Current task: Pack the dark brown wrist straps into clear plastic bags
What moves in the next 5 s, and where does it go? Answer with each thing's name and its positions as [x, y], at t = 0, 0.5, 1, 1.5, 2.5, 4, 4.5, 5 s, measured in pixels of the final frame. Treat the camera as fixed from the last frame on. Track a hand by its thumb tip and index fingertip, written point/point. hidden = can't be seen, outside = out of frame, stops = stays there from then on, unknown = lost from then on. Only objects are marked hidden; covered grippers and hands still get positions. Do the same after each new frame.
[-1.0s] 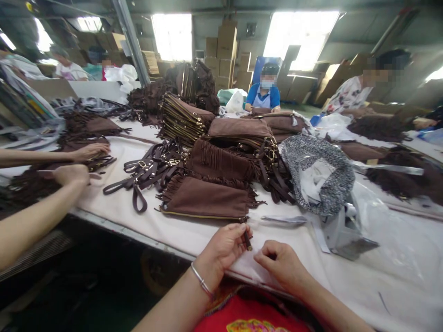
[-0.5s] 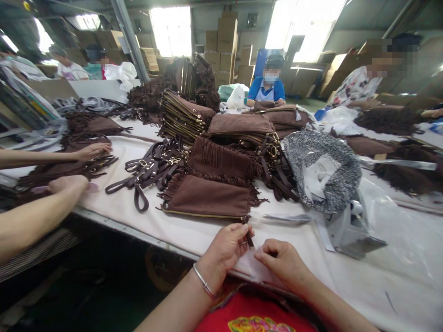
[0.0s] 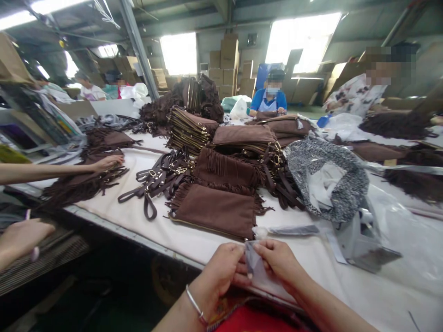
small clear plastic sleeve: [254, 259] [249, 256] [249, 258] [244, 251] hidden hidden [248, 253] [246, 261]
left hand: [249, 246]/[252, 254] [245, 244]/[244, 253] [251, 242]/[250, 251] [249, 251]/[253, 255] [250, 252]/[250, 265] unknown
right hand: [254, 244]/[257, 254] [254, 250]/[257, 264] [261, 250]/[253, 244] [254, 246]/[251, 250] [251, 251]/[254, 256] [392, 239]/[387, 242] [388, 258]/[390, 267] unknown

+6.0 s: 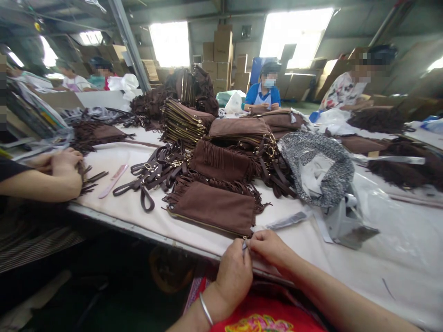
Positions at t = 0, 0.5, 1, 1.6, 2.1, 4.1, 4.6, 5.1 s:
brown fringed pouch with wrist strap: [239, 127] [239, 127] [239, 127] [239, 127] [239, 127] [242, 125] [240, 127] [254, 169]
left hand: [245, 249]/[251, 251] [244, 249]/[247, 252] [246, 243]/[247, 255] [248, 250]/[252, 265] [244, 246]/[246, 259] [275, 139]/[275, 139] [242, 125]/[243, 125] [261, 161]/[265, 163]
right hand: [247, 242]/[254, 251] [247, 240]/[254, 251] [250, 248]/[248, 256] [248, 244]/[248, 258] [243, 239]/[237, 242] unknown

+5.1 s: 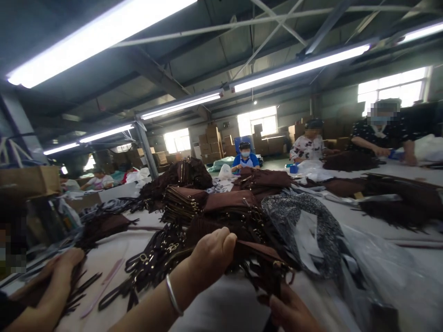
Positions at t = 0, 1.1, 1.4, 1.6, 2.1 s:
brown fringed pouch with wrist strap: [239, 247] [226, 288] [224, 274] [223, 271] [225, 280]
left hand: [229, 246]/[234, 246] [249, 322]/outside [241, 289]/[242, 297] [241, 280]/[243, 287] [239, 311]/[241, 319]
right hand: [265, 296]/[255, 281] outside [270, 317]/[269, 297] [252, 288]/[254, 289] outside

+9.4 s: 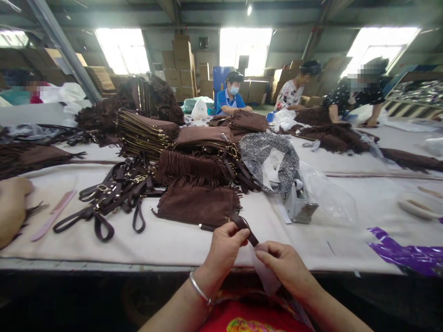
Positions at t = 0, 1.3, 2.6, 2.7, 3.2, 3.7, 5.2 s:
long clear plastic sleeve: [271, 279] [267, 282] [271, 267] [273, 265] [267, 259] [265, 258] [255, 261]
left hand: [249, 230]/[250, 231] [242, 222]/[243, 222] [235, 222]/[237, 223] [236, 224]/[237, 222] [234, 228]/[237, 224] [235, 228]/[239, 230] [229, 220]/[233, 219]
right hand: [258, 253]/[258, 260] [245, 236]/[254, 252] [245, 220]/[248, 233] [245, 218]/[246, 231] [242, 226]/[239, 226] [242, 225]/[243, 223] [253, 260]/[252, 242]

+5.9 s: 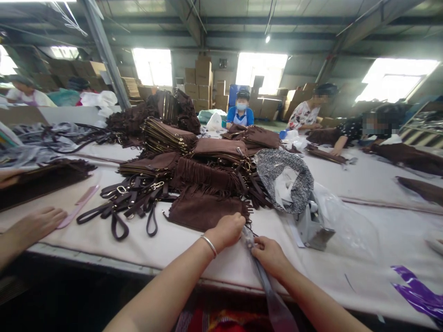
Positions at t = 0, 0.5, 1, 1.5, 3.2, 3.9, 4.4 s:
long clear plastic sleeve: [268, 287] [271, 281] [276, 295] [287, 288] [275, 301] [273, 293] [273, 300]
right hand: [255, 250]/[249, 244] [248, 238]/[245, 236] [252, 254]/[250, 241] [259, 241]/[257, 237] [254, 259]/[251, 237] [253, 241]/[252, 258] [249, 240]/[249, 252]

